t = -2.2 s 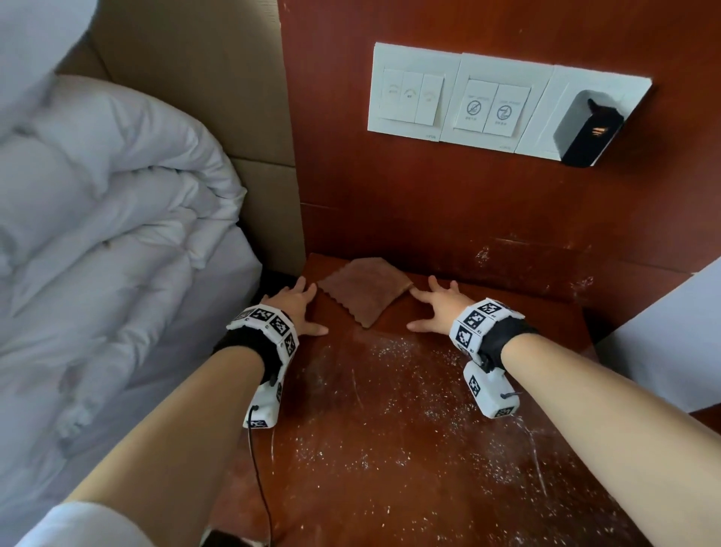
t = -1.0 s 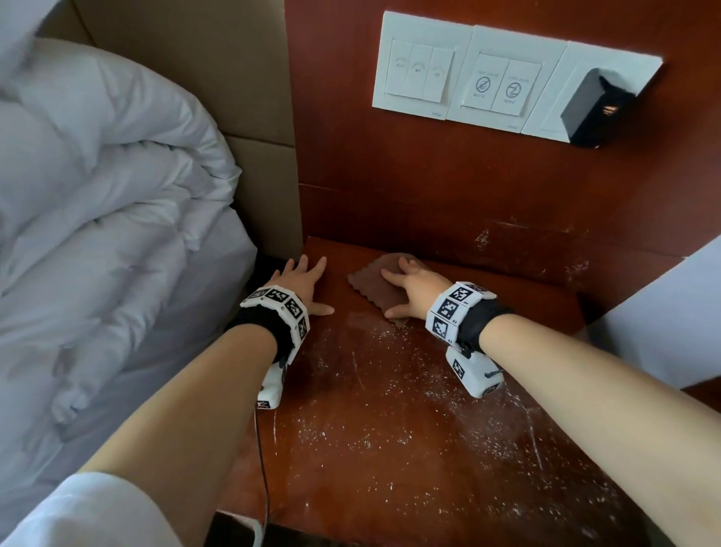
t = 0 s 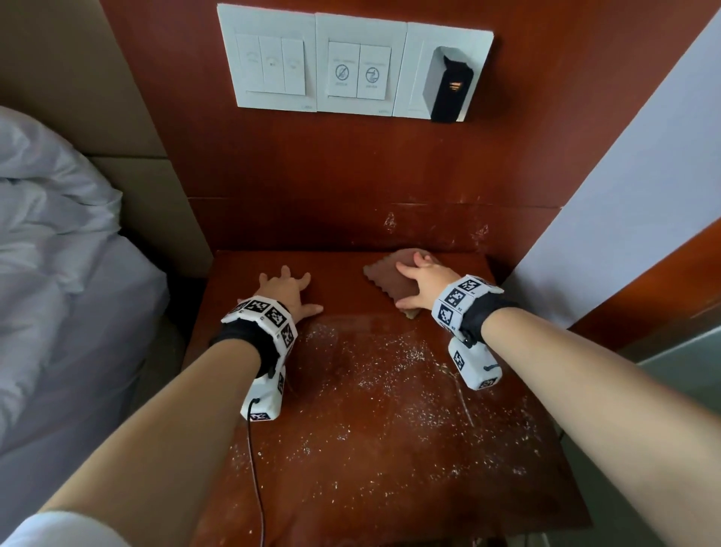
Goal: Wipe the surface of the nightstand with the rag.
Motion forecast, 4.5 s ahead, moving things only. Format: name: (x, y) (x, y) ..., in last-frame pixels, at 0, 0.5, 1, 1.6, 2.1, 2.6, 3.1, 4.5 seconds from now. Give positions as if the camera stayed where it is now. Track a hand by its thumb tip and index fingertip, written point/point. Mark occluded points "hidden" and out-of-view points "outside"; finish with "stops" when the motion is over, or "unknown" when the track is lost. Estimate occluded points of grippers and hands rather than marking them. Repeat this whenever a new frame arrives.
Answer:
brown rag with scalloped edges: (404, 279) (404, 285) (406, 290) (393, 292) (407, 303) (475, 329) (485, 343) (506, 380)
left hand: (321, 307)/(309, 271) (323, 308)/(308, 269) (323, 307)/(309, 268) (326, 311)/(311, 268) (326, 311)/(314, 266) (346, 311)/(339, 268) (417, 351)/(398, 302) (415, 377)/(399, 306)
right hand: (395, 303)/(398, 259) (396, 312)/(398, 266) (395, 315)/(399, 269) (377, 317)/(388, 272) (393, 331)/(401, 283) (458, 357)/(471, 308) (476, 376)/(480, 324) (500, 418)/(502, 358)

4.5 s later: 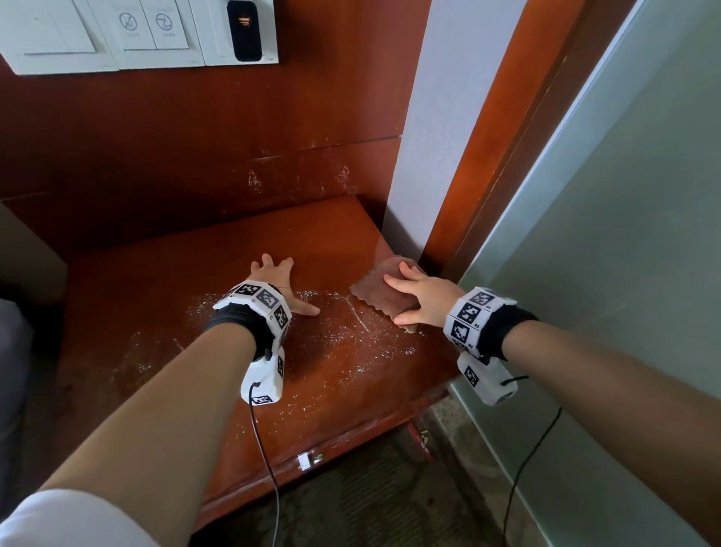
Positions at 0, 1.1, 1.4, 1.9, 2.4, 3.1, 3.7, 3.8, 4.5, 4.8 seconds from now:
brown rag with scalloped edges: (392, 289) (382, 274) (382, 275) (403, 310) (415, 335) (391, 312) (393, 320) (394, 332) (381, 304) (374, 296)
left hand: (315, 312)/(287, 257) (315, 313)/(289, 257) (315, 312)/(287, 257) (316, 310)/(286, 257) (320, 323)/(291, 266) stops
right hand: (391, 318)/(384, 272) (379, 302)/(373, 257) (378, 303)/(373, 259) (402, 342)/(394, 291) (409, 367)/(406, 314) (369, 340)/(391, 291) (375, 359)/(361, 306) (375, 373)/(360, 316) (353, 342)/(350, 286) (348, 333)/(344, 280)

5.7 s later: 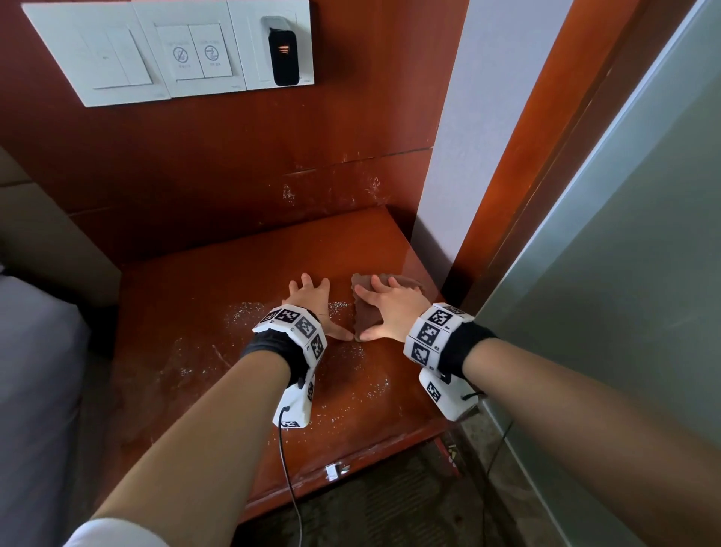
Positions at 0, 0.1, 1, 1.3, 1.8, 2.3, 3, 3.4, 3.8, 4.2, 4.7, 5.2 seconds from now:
brown rag with scalloped edges: (384, 301) (383, 300) (385, 297) (325, 288) (298, 283) (296, 286) (288, 291) (287, 276) (283, 280) (250, 286) (250, 279) (248, 289)
left hand: (348, 339)/(324, 278) (348, 339)/(324, 278) (393, 319)/(392, 281) (334, 308)/(331, 272) (308, 303)/(304, 267) (306, 303)/(302, 268) (302, 310)/(293, 273) (303, 292)/(292, 257) (299, 295)/(287, 261) (270, 299)/(253, 267) (269, 293)/(254, 260) (264, 304)/(250, 269)
right hand: (358, 338)/(355, 285) (357, 336)/(353, 284) (428, 311)/(430, 276) (391, 311)/(392, 271) (364, 315)/(364, 272) (364, 315)/(363, 269) (362, 314)/(362, 268) (361, 314)/(359, 267) (359, 313)/(359, 264) (357, 310)/(358, 264) stops

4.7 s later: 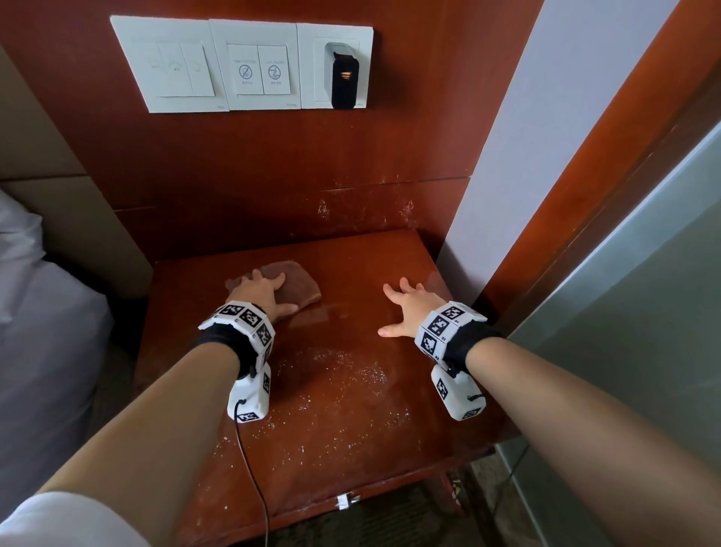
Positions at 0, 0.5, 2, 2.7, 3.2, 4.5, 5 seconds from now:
brown rag with scalloped edges: (278, 290) (275, 299) (194, 308) (170, 381) (175, 385) (215, 312) (213, 313)
left hand: (295, 306)/(283, 270) (289, 316)/(279, 280) (209, 326)/(197, 291) (190, 399)/(167, 356) (196, 401)/(171, 358) (191, 372)/(144, 329) (195, 371)/(146, 323)
right hand: (381, 332)/(385, 285) (379, 329)/(385, 282) (296, 317)/(304, 268) (294, 317)/(304, 269) (294, 320)/(303, 272) (296, 316)/(303, 268) (209, 315)/(195, 275)

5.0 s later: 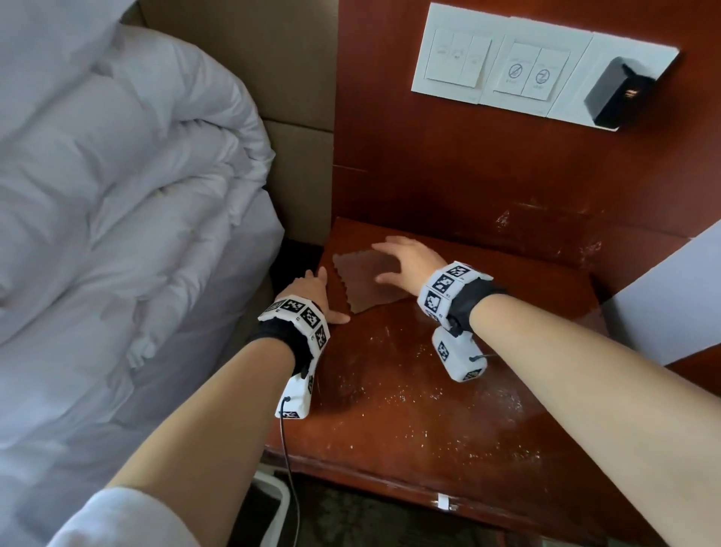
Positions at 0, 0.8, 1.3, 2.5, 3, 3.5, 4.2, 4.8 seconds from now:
brown rag with scalloped edges: (373, 277) (404, 301) (452, 329) (534, 342) (529, 317) (527, 324) (515, 398) (468, 417)
left hand: (346, 320)/(319, 264) (351, 319)/(342, 267) (368, 329)/(358, 283) (453, 354)/(437, 295) (455, 343)/(440, 287) (457, 340)/(441, 284) (466, 382)/(448, 329) (431, 399)/(411, 340)
right hand: (376, 277)/(374, 240) (409, 316)/(400, 285) (461, 346)/(451, 313) (541, 355)/(538, 323) (533, 329)/(532, 302) (532, 337)/(532, 309) (531, 424)/(519, 379) (484, 449)/(465, 398)

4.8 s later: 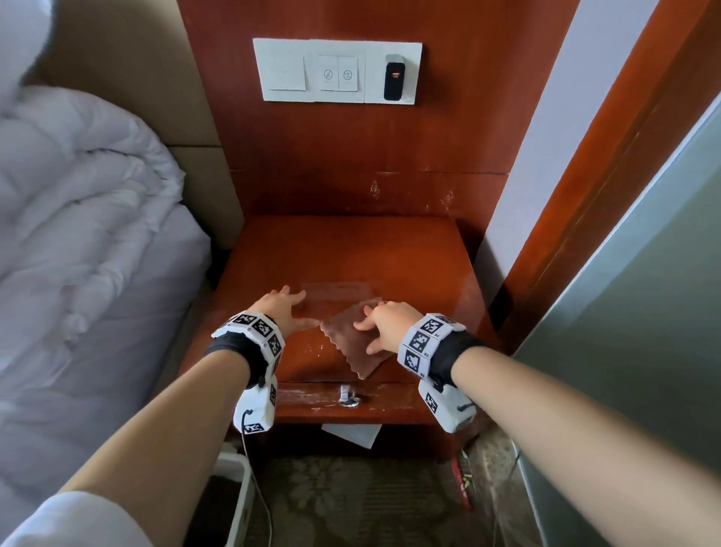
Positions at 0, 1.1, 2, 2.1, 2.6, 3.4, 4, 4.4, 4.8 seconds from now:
brown rag with scalloped edges: (360, 335) (284, 284) (297, 273) (298, 269) (298, 269) (274, 301) (246, 333) (235, 347) (321, 342)
left hand: (320, 321)/(304, 285) (255, 320)/(235, 284) (303, 287)/(302, 260) (305, 283)/(303, 257) (306, 283)/(303, 258) (280, 317)/(280, 287) (252, 349)/(251, 314) (243, 364)/(243, 327) (325, 360)/(330, 326)
right hand: (366, 348)/(352, 319) (287, 293)/(281, 270) (346, 301)/(350, 263) (346, 300)/(350, 263) (344, 298)/(350, 259) (345, 296)/(351, 263) (336, 312)/(335, 285) (333, 316)/(330, 291) (358, 312)/(355, 295)

